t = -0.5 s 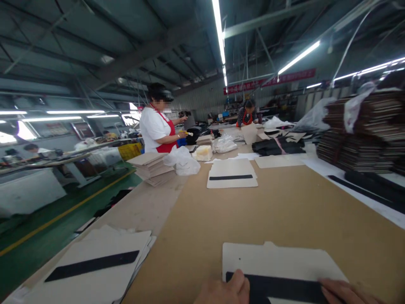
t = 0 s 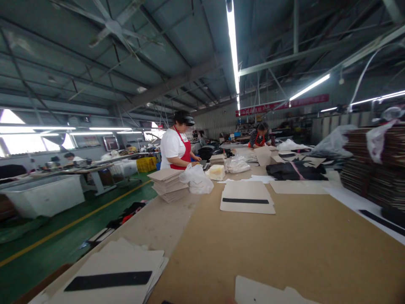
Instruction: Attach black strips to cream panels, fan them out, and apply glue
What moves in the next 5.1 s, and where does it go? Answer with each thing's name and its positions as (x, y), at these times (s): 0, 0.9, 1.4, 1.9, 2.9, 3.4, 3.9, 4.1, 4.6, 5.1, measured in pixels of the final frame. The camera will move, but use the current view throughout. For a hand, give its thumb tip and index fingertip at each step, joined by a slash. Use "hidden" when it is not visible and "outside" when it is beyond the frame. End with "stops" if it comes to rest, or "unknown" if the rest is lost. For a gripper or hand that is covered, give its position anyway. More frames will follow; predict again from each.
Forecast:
cream panel: (273, 258) (245, 203) stops
black strip: (272, 262) (243, 203) stops
bundle of black strips: hidden (207, 208) (207, 214) (222, 225) (225, 224) (220, 224) (233, 233) (260, 283) outside outside
cream panel: (297, 188) (297, 188) (297, 188) (297, 188) (294, 186) (311, 196) outside outside outside outside

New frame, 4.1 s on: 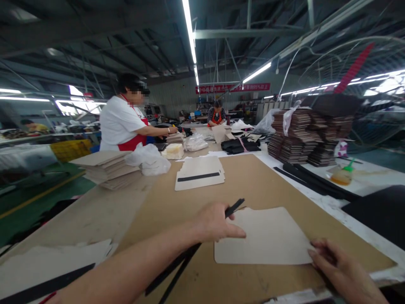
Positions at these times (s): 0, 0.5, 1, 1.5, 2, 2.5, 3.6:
bundle of black strips: (206, 232) (225, 270) (221, 272) (223, 277) (199, 228) (203, 228) (203, 226)
cream panel: (263, 236) (250, 237) stops
black strip: hidden hidden (252, 263) (259, 279) (248, 232) (247, 231) (244, 231)
left hand: (244, 235)/(232, 220) (260, 286)/(248, 276) (252, 278)/(244, 285) outside/(240, 302) (215, 234)/(210, 237) (215, 230)/(213, 233) (217, 228)/(212, 231)
right hand: (311, 250)/(311, 247) (261, 265)/(251, 239) (274, 256)/(269, 253) (281, 264)/(278, 260) (284, 231)/(283, 227) (280, 227)/(280, 226) (280, 227)/(280, 225)

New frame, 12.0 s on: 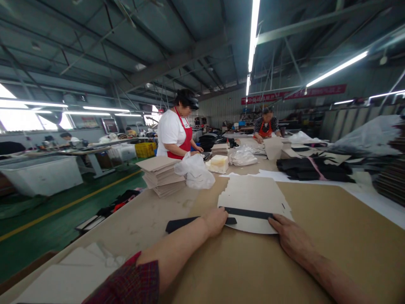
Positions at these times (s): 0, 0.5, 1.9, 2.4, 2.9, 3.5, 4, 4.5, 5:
bundle of black strips: (196, 223) (191, 207) (178, 238) (152, 208) (139, 217) stops
left hand: (221, 226)/(225, 221) (242, 207)/(238, 206) (175, 250)/(175, 249) (146, 212)/(153, 211) (169, 248)/(184, 233) outside/(251, 284) (227, 197)/(221, 190) (228, 201)/(221, 192) (228, 202)/(224, 192)
right hand: (285, 232)/(268, 221) (290, 256)/(276, 223) unknown

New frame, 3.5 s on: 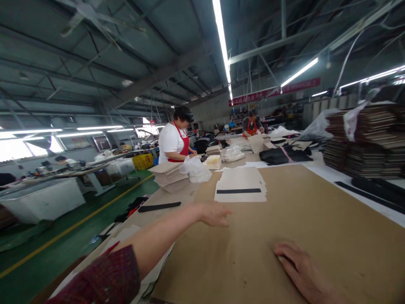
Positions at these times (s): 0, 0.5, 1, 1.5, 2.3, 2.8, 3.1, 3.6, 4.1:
cream panel: (240, 192) (240, 192) (242, 191) (241, 196) (241, 199) (241, 199) (242, 199) (242, 203) (243, 203)
black strip: (239, 191) (239, 191) (242, 190) (242, 195) (242, 199) (242, 199) (242, 199) (243, 203) (243, 205)
left hand: (228, 225)/(234, 215) (221, 182)/(217, 179) (223, 185)/(217, 181) (223, 186)/(219, 180) (223, 186)/(221, 181) stops
right hand: (280, 255)/(275, 259) (268, 221)/(260, 205) unknown

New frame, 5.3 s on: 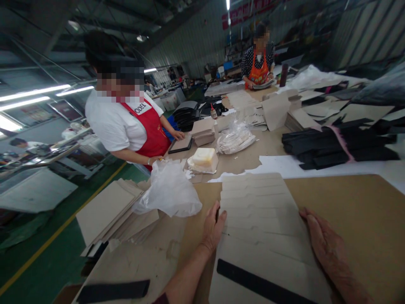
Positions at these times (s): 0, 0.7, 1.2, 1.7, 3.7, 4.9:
cream panel: (269, 283) (269, 284) (274, 296) (274, 296) hidden hidden
left hand: (224, 212)/(218, 202) (227, 211)/(222, 200) (189, 239)/(189, 219) outside outside (215, 286)/(215, 266)

